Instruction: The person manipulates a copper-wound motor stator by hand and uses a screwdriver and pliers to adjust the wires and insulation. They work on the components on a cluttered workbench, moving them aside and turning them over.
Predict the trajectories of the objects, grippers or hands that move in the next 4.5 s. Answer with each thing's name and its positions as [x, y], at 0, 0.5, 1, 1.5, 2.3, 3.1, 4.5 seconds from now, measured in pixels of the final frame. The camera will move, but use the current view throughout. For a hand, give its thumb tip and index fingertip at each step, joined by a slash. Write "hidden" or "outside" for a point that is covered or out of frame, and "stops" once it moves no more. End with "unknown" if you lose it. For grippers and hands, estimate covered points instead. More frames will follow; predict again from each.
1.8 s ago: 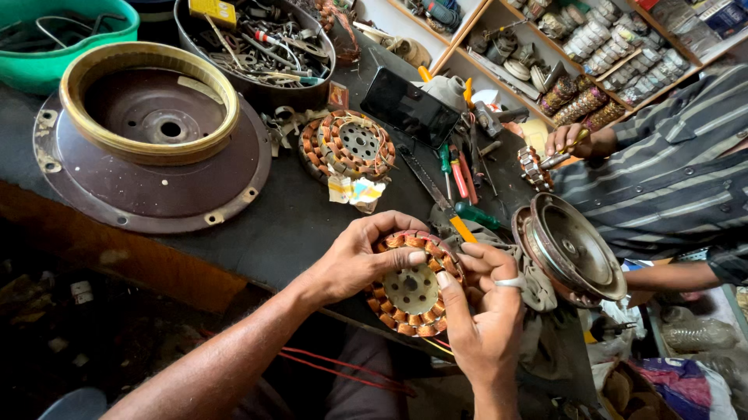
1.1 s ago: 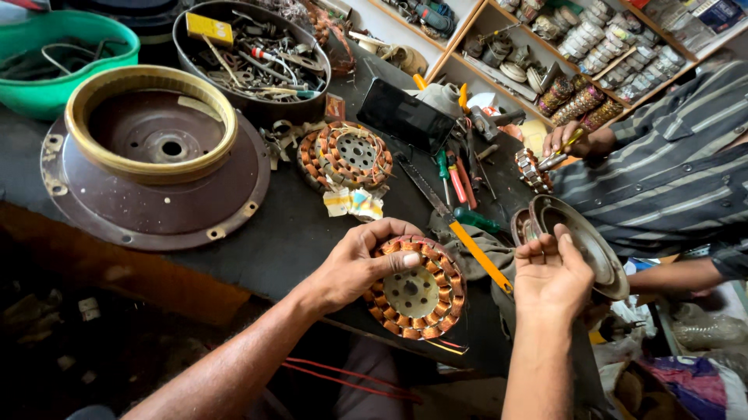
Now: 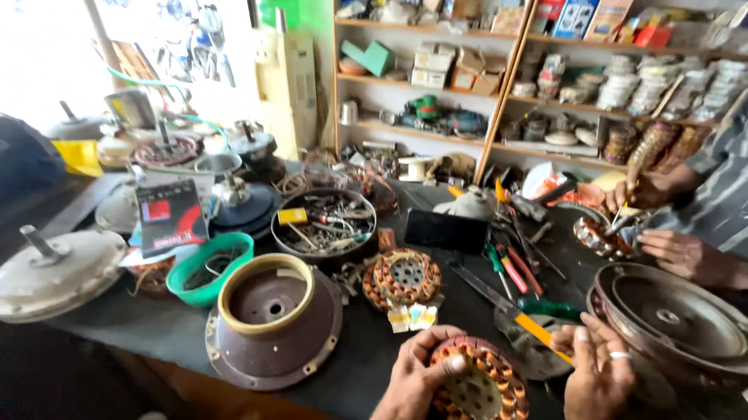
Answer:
copper-wound stator with red rim: [477, 385] [457, 386] [467, 397] [481, 383] [481, 395] [472, 384] [471, 387]
left hand: [463, 361]/[461, 339] [442, 364]/[442, 341] [450, 381]/[448, 352] [471, 362]/[470, 335] [480, 374]/[480, 344] [473, 366]/[472, 337] [471, 362]/[473, 335]
right hand: [583, 334]/[586, 318] [544, 254]/[552, 242] [507, 274]/[504, 277] [532, 312]/[521, 308] [510, 368]/[507, 358] [497, 352]/[497, 352] [497, 367]/[494, 350]

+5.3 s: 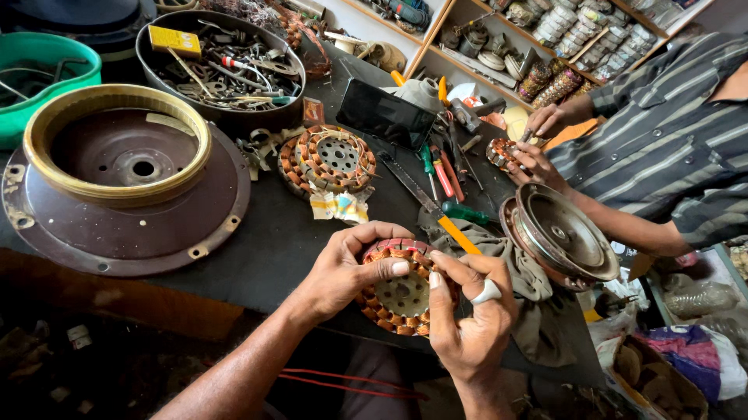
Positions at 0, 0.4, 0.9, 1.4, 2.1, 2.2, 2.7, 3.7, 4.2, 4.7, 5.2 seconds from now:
copper-wound stator with red rim: [403, 288] [403, 295] [407, 310] [401, 311] [390, 289] [395, 292] [397, 293] [396, 303] [400, 291] [410, 306] [420, 318]
red-handled pliers: [444, 168] [444, 168] [444, 168] [444, 168] [444, 168] [444, 168] [444, 168] [444, 168] [475, 174] [508, 180] [481, 413]
yellow-handled screwdriver: hidden hidden hidden hidden [461, 217] [456, 213] [471, 218] [439, 270] stops
left hand: [405, 268]/[408, 237] [400, 284]/[407, 251] [392, 320]/[408, 284] [384, 322]/[398, 287] [380, 281]/[384, 249] [383, 284]/[387, 251] [388, 288]/[391, 253] [396, 313]/[398, 270] [408, 296]/[400, 257] [418, 319]/[401, 286] [431, 329]/[416, 304]
right hand: [438, 276]/[438, 254] [434, 295]/[450, 272] [423, 329]/[458, 312] [415, 334]/[458, 318] [478, 241]/[480, 230] [450, 222]/[460, 207] [464, 238]/[477, 221] [424, 317]/[427, 288] [420, 174]/[436, 171] [531, 206]/[518, 219] outside

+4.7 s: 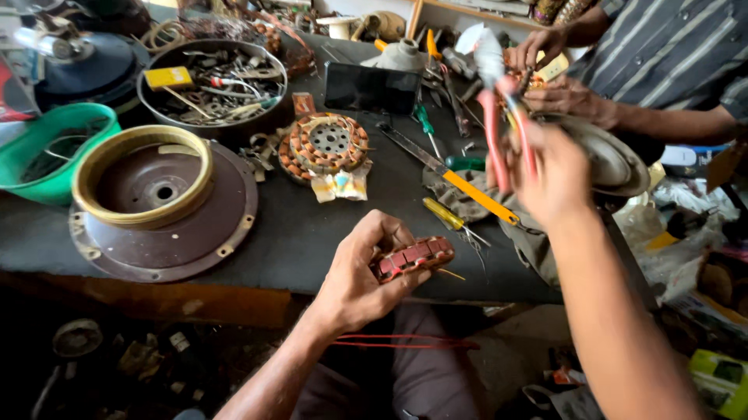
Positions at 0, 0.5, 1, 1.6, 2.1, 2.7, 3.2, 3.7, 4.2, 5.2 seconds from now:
copper-wound stator with red rim: [413, 260] [425, 269] [436, 281] [443, 285] [442, 287] [441, 285] [438, 282] [430, 279] [400, 258] [388, 246]
red-handled pliers: [500, 111] [514, 348] [500, 361] [504, 369] [515, 381] [486, 378] [484, 373] [476, 364] [494, 239] [410, 217]
left hand: [423, 270]/[400, 243] [439, 277]/[417, 256] [444, 291]/[430, 268] [443, 302]/[439, 275] [454, 311]/[463, 291] [456, 306]/[456, 289] [456, 304]/[451, 285] [438, 282]/[425, 276] [413, 263]/[388, 247] [385, 253]/[377, 223]
right hand: [533, 132]/[524, 149] outside/[514, 372] outside/[501, 369] outside/[506, 380] outside/[510, 393] outside/[469, 402] outside/[476, 388] outside/[467, 384] [509, 282]/[507, 265] [402, 254]/[405, 216]

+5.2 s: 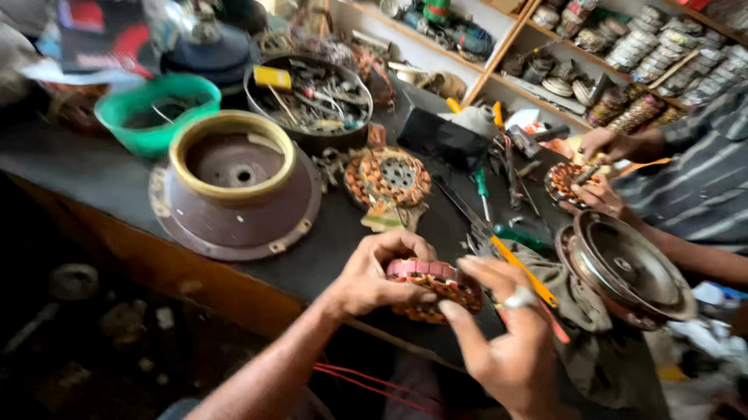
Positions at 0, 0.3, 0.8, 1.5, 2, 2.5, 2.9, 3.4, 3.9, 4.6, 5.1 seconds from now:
copper-wound stator with red rim: [430, 289] [434, 288] [456, 292] [462, 299] [462, 301] [467, 309] [463, 306] [462, 310] [458, 300] stops
left hand: [426, 296]/[425, 264] [433, 296]/[434, 267] [455, 308]/[459, 279] [464, 313]/[468, 285] [469, 314]/[469, 288] [473, 321]/[470, 294] [470, 317]/[466, 293] [466, 324]/[467, 297] [466, 316]/[467, 290] stops
right hand: [450, 302]/[468, 267] [437, 297]/[453, 262] [462, 313]/[482, 277] [478, 311]/[488, 303] [492, 305]/[497, 299] [500, 291]/[503, 291] [494, 316]/[497, 299] [490, 293]/[492, 291] [478, 271]/[484, 274] [480, 302]/[487, 296] [471, 304]/[481, 301]

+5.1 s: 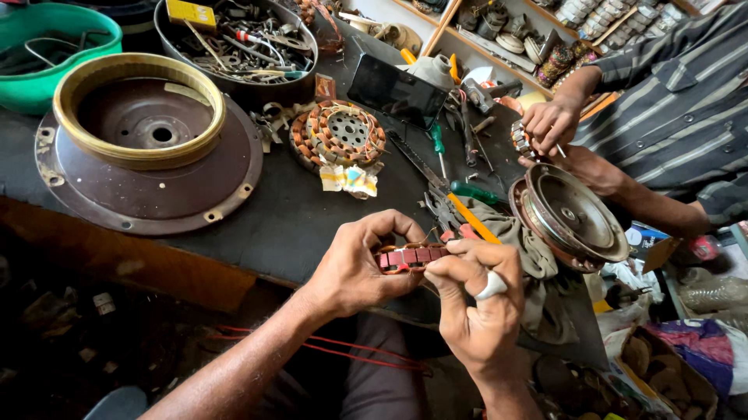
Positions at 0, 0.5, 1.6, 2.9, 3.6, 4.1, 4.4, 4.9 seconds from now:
left hand: [421, 277]/[419, 249] [421, 273]/[418, 246] [431, 275]/[424, 252] [431, 275]/[425, 249] [433, 276]/[424, 252] stops
right hand: [426, 265]/[436, 261] [428, 273]/[447, 252] [449, 268]/[451, 255] [447, 268]/[454, 259] [449, 268]/[453, 259] [454, 276]/[456, 260] [451, 270]/[456, 262] [453, 268]/[462, 264]

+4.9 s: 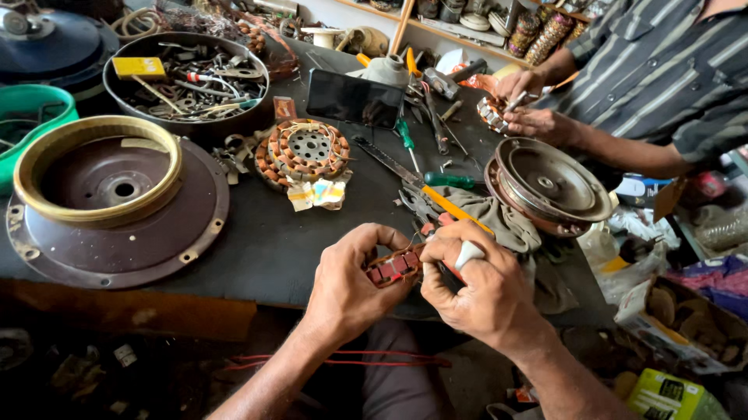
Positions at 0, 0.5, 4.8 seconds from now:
copper-wound stator with red rim: [397, 267] [412, 282] hidden
left hand: [415, 274]/[401, 249] [422, 291]/[412, 266] [395, 249]/[388, 263]
right hand: [426, 260]/[431, 255] [453, 268]/[441, 250] [437, 254]/[432, 255]

